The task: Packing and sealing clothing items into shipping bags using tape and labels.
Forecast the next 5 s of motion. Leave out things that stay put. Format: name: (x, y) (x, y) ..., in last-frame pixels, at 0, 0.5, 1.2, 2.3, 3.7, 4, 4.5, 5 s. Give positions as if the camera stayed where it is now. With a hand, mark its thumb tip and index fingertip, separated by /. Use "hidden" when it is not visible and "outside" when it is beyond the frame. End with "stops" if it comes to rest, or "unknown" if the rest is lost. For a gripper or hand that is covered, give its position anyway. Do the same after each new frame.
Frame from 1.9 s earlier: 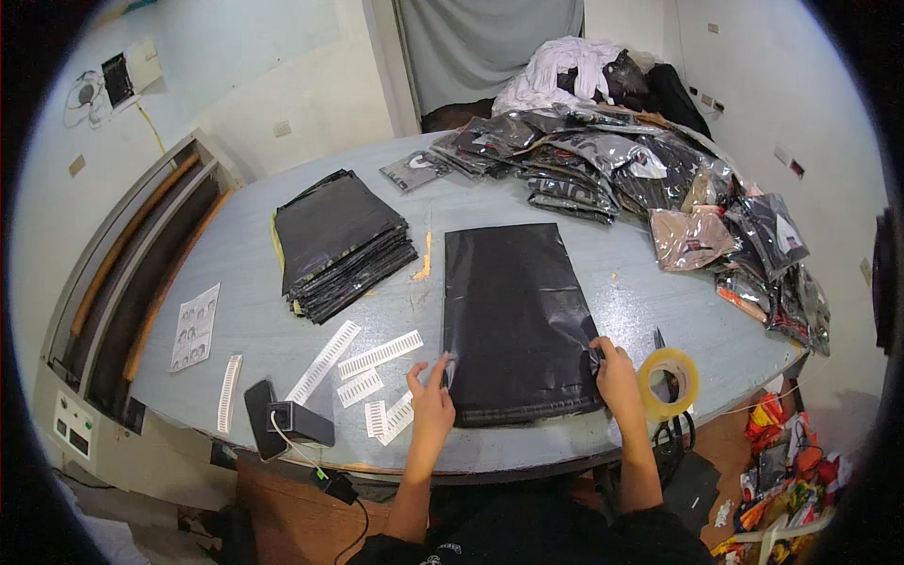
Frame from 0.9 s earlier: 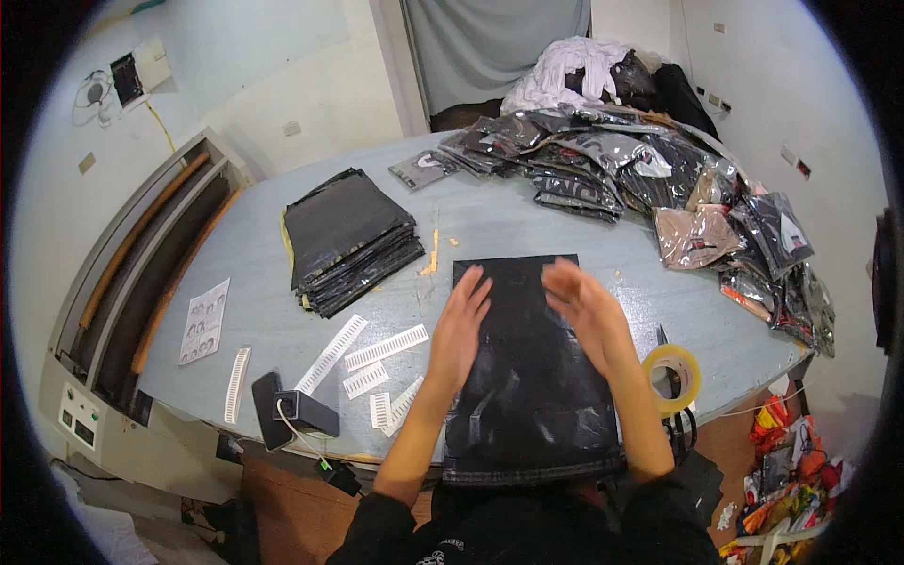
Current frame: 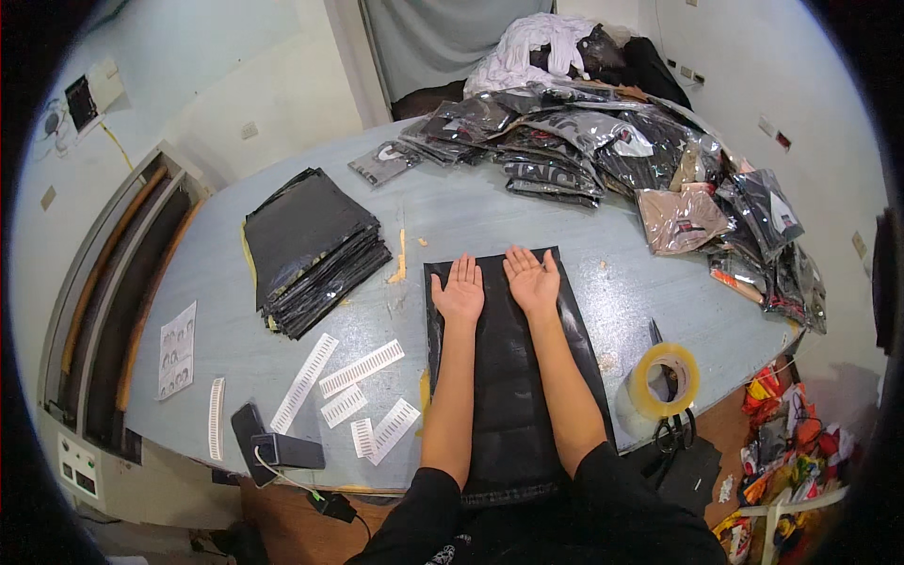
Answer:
black plastic mailer bag: (508, 373) (508, 373) (508, 373) (512, 373) (513, 375) (510, 372) (509, 342) (508, 344)
left hand: (431, 272)/(458, 257) (418, 276)/(443, 259) (485, 273)/(474, 258) (476, 273)/(459, 258) (474, 459)/(483, 436) (449, 431)/(462, 421) (439, 414)/(420, 389) (439, 423)/(434, 402)
right hand: (550, 249)/(522, 245) (570, 249)/(548, 245) (517, 267)/(530, 247) (532, 265)/(547, 244) (582, 482)/(561, 460) (595, 438)/(591, 430) (564, 352)/(566, 326) (558, 406)/(559, 377)

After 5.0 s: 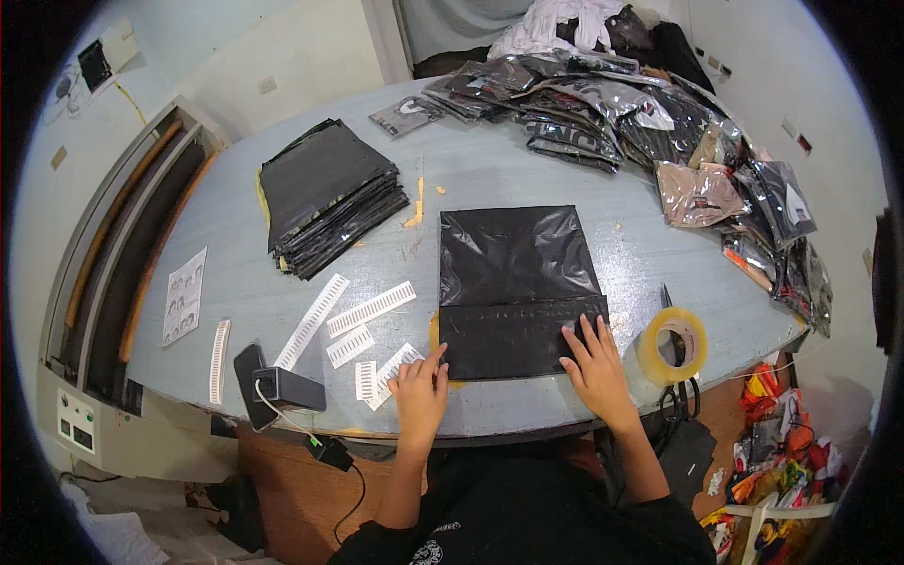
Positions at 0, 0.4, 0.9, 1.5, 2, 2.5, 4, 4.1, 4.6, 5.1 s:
black plastic mailer bag: (520, 294) (521, 292) (521, 292) (521, 292) (521, 290) (524, 335) (514, 304) (517, 306) stops
left hand: (445, 369)/(442, 347) (498, 352)/(498, 327) (515, 361)/(515, 329) (494, 385)/(501, 352) (470, 378)/(489, 355) (446, 420)/(455, 408) (547, 321)/(539, 299) (541, 318)/(536, 295) (516, 313)/(506, 287) (476, 310)/(457, 285)
right hand: (566, 360)/(569, 331) (567, 358)/(569, 329) (581, 361)/(577, 338) (604, 371)/(597, 351) (614, 361)/(607, 346) (638, 397)/(633, 393) (590, 283)/(592, 274) (554, 303)/(551, 286) (556, 311)/(572, 286) (576, 302)/(595, 281)

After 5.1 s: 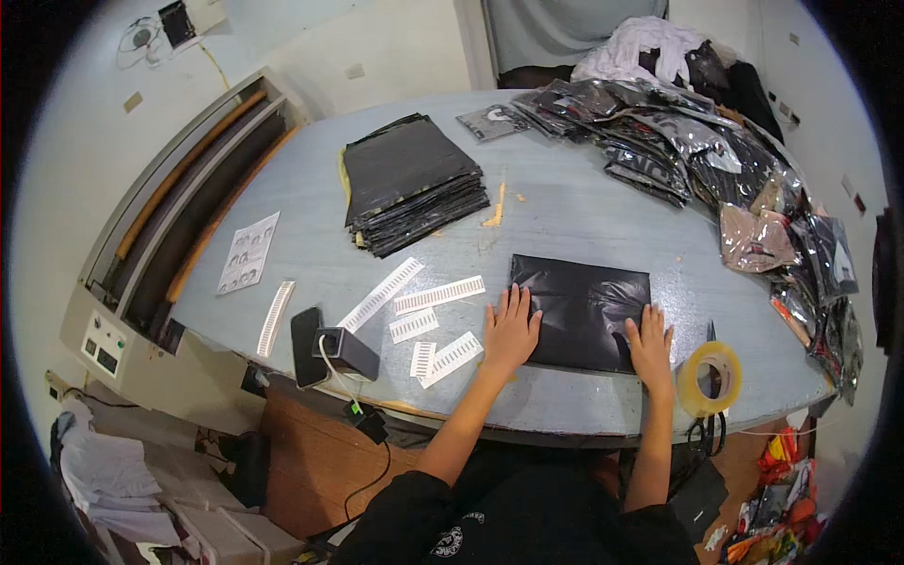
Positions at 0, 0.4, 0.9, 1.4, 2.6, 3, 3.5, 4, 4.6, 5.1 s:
roll of clear packing tape: (709, 379) (709, 379) (709, 379) (708, 376) (708, 357) stops
large black-handled scissors: (709, 404) (709, 404) (709, 404) (709, 404) (741, 408) (707, 403) (606, 410) (592, 414) (572, 426) (575, 436)
wide white label strip: (452, 357) (452, 357) (452, 357) (452, 357) (452, 357) (452, 357) (452, 357) (452, 357) (455, 358) (494, 394)
short white label strip: (422, 359) (422, 359) (422, 359) (422, 359) (422, 359) (425, 354) (427, 349) (419, 328) (405, 342) (405, 342)
left hand: (537, 314)/(523, 288) (533, 310)/(523, 282) (638, 370)/(649, 338) (683, 404)/(697, 386) (682, 368)/(678, 338) (447, 342)/(441, 330) (434, 359)/(414, 345) (437, 337)/(427, 318) (464, 348)/(456, 343) (516, 379)/(512, 384)
right hand: (629, 323)/(650, 307) (691, 322)/(700, 310) (723, 460)/(664, 496) (790, 468)/(780, 457) (732, 426)/(734, 419) (668, 475)/(688, 418) (595, 494)/(600, 446) (591, 493)/(592, 450) (575, 491)/(579, 459) (596, 495)/(590, 469)

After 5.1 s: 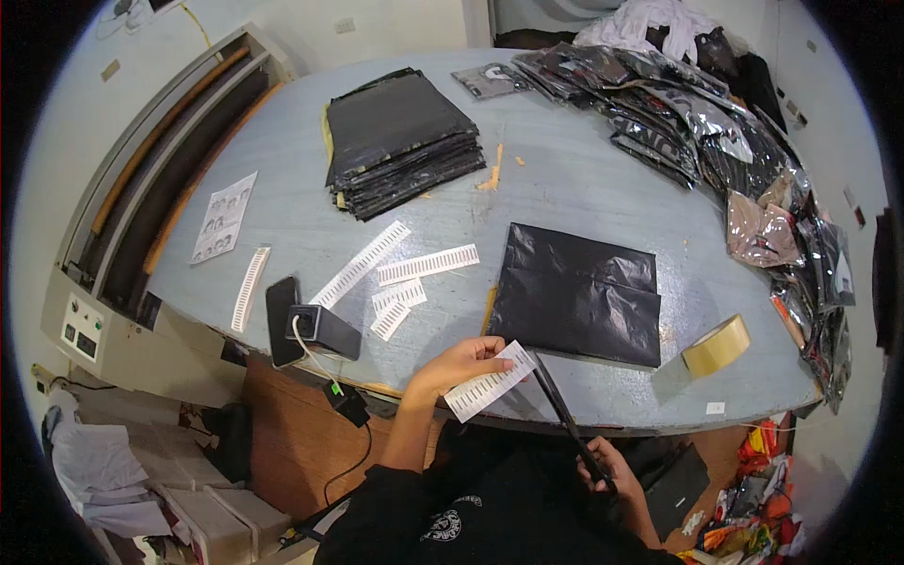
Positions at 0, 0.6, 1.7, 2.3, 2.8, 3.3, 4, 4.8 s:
large black-handled scissors: (569, 424) (571, 429) (570, 429) (570, 430) (570, 431) (574, 432) (679, 388) (669, 373)
wide white label strip: (489, 381) (494, 390) (495, 392) (495, 393) (495, 394) (465, 388) (423, 344) (423, 344)
left hand: (512, 363)/(506, 367) (521, 375)/(517, 377) (521, 380)/(511, 380) (524, 378)/(511, 380) (523, 380)/(511, 382) (481, 377)/(476, 372) (515, 371)/(514, 359) (531, 375)/(529, 368)
right hand: (590, 489)/(583, 458) (589, 491)/(590, 462) (583, 489)/(589, 462) (583, 487)/(590, 463) (583, 486)/(591, 464) (586, 484)/(595, 465) (665, 429)/(681, 415) (654, 419)/(675, 401)

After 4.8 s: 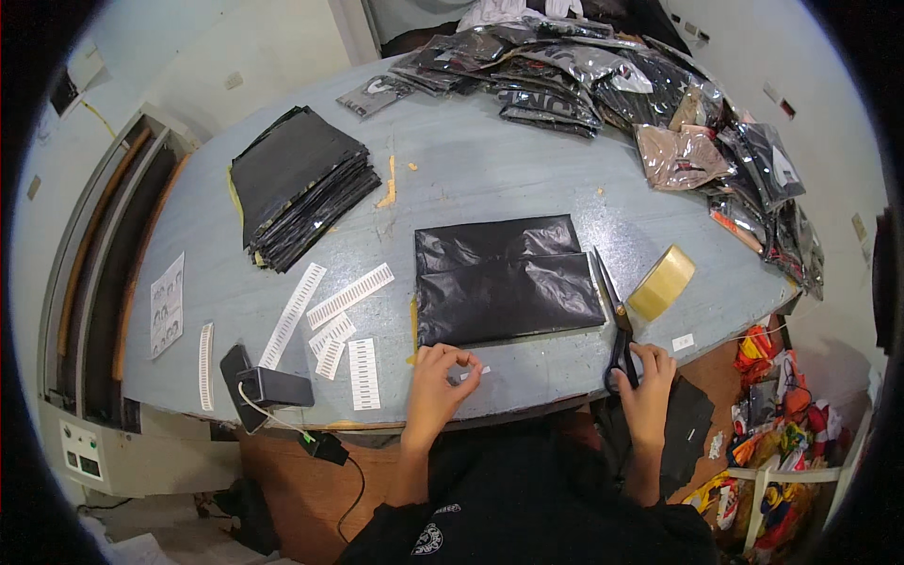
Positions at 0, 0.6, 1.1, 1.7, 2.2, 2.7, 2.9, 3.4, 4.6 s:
roll of clear packing tape: (661, 282) (661, 282) (661, 282) (661, 282) (661, 282) (661, 282) (661, 281) (656, 316) (531, 386)
tiny white label slip: (476, 371) (478, 388) (547, 389) (582, 400) (588, 393) (628, 363) (635, 318) (618, 353) (511, 449)
left hand: (477, 371)/(472, 364) (484, 386)/(478, 380) (531, 394)/(532, 386) (568, 406)/(568, 397) (577, 389)/(576, 382) (593, 389)/(598, 372) (592, 383)/(598, 365) (564, 362)/(572, 349) (490, 408)/(489, 383)
right hand: (620, 374)/(636, 350) (556, 397)/(560, 380) (558, 397)/(563, 389) (586, 403)/(596, 398) (585, 398)/(592, 388) (642, 368)/(648, 364) (653, 324)/(657, 325) (632, 360)/(637, 362) (528, 449)/(530, 438)

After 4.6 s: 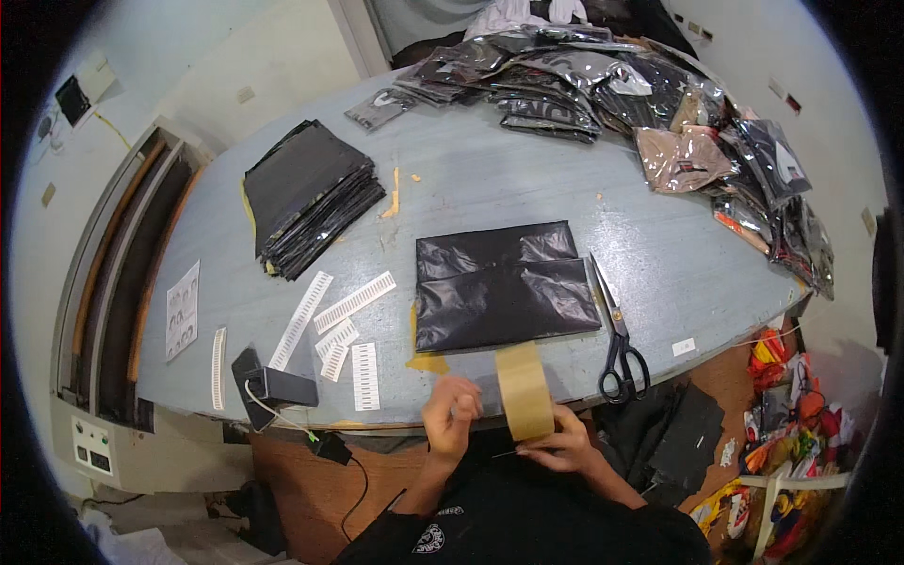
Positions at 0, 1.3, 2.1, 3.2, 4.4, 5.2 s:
tiny white label slip: (504, 453) (525, 451) (546, 411) (578, 393) (527, 460) (524, 463)
left hand: (481, 412)/(482, 387) (508, 388)/(498, 335) (516, 418)/(524, 373) (533, 463)/(531, 423) (522, 446)/(522, 434) (500, 369)/(499, 363)
right hand: (522, 453)/(524, 443) (539, 449)/(540, 444) (567, 404)/(572, 405) (598, 386)/(588, 391) (544, 461)/(543, 453) (540, 463)/(540, 455)

